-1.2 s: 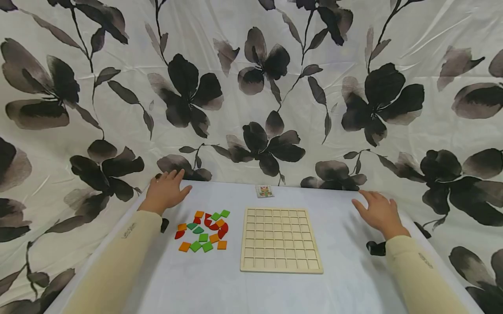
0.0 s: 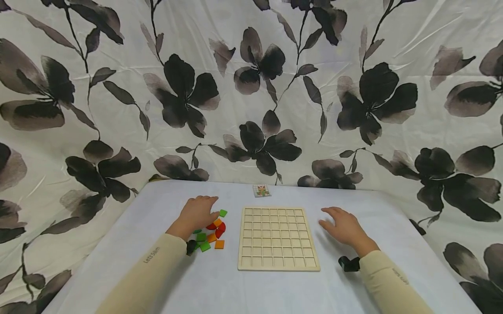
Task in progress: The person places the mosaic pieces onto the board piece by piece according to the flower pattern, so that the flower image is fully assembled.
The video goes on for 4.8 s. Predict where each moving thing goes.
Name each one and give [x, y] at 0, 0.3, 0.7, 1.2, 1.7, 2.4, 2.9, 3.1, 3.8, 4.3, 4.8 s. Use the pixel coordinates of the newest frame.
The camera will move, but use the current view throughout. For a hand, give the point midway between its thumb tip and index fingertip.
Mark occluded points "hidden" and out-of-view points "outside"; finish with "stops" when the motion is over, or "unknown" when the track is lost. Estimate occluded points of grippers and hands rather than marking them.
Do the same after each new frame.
red quarter-circle tile: [222, 227] [222, 227] [222, 227] [223, 227] [224, 227] [233, 221] [252, 220] [258, 220] [278, 219] [284, 218] [286, 218]
left hand: [211, 206] [215, 214] [219, 219] [217, 224] [217, 225] [227, 221] [243, 218] [249, 219] [269, 216] [275, 217] [277, 217]
right hand: [312, 214] [307, 220] [303, 226] [302, 230] stops

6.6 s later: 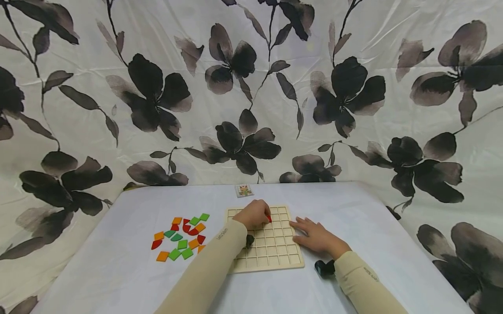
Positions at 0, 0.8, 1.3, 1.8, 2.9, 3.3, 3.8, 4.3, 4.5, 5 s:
left hand: [262, 219] [262, 217] [261, 218] [248, 209] [185, 216] [174, 221] [171, 226] stops

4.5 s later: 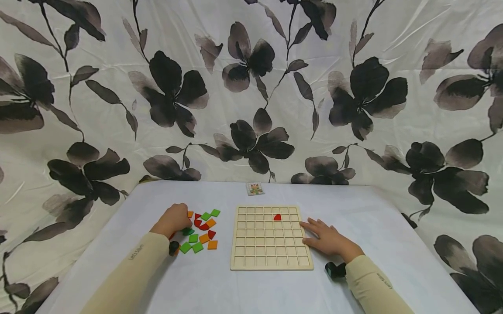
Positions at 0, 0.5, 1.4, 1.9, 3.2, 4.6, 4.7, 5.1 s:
red quarter-circle tile: hidden hidden [200, 210] [229, 210] [262, 217] stops
left hand: [182, 221] [182, 219] [195, 207] [223, 207] [257, 218] [252, 218] [250, 216] [224, 208]

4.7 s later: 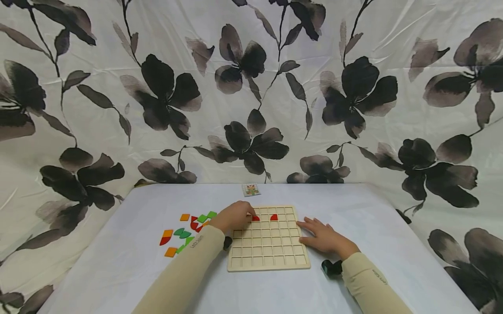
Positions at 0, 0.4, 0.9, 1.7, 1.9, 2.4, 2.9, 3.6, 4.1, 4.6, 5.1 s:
red triangle tile: [194, 218] hidden hidden hidden hidden hidden [195, 214] [223, 209] [249, 210] [261, 213] [266, 216]
left hand: [246, 217] [220, 210] [191, 213] [189, 220] [191, 219] [189, 217] [191, 218] [220, 212] [244, 212] [257, 216] [260, 218]

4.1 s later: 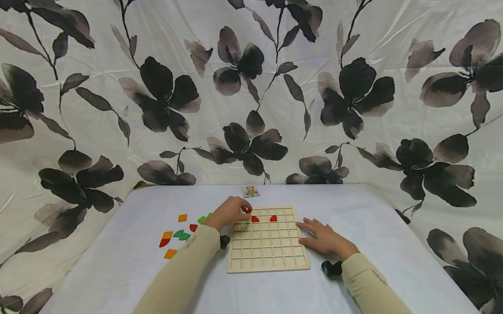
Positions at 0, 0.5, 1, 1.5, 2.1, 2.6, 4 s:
red triangle tile: [248, 210] [261, 213] [265, 216] stops
left hand: [244, 213] [257, 216] [260, 218] [258, 218] [256, 215] [232, 212] [191, 230]

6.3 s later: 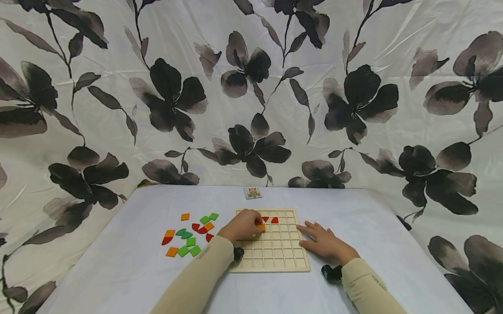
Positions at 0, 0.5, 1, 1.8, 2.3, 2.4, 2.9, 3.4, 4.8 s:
orange square tile: [209, 226] [209, 226] [209, 226] [210, 226] [221, 224] [229, 223] [256, 226] stops
left hand: [255, 227] [261, 226] [251, 223] [203, 227] [216, 225] [223, 225] [249, 226] [252, 226] [182, 217]

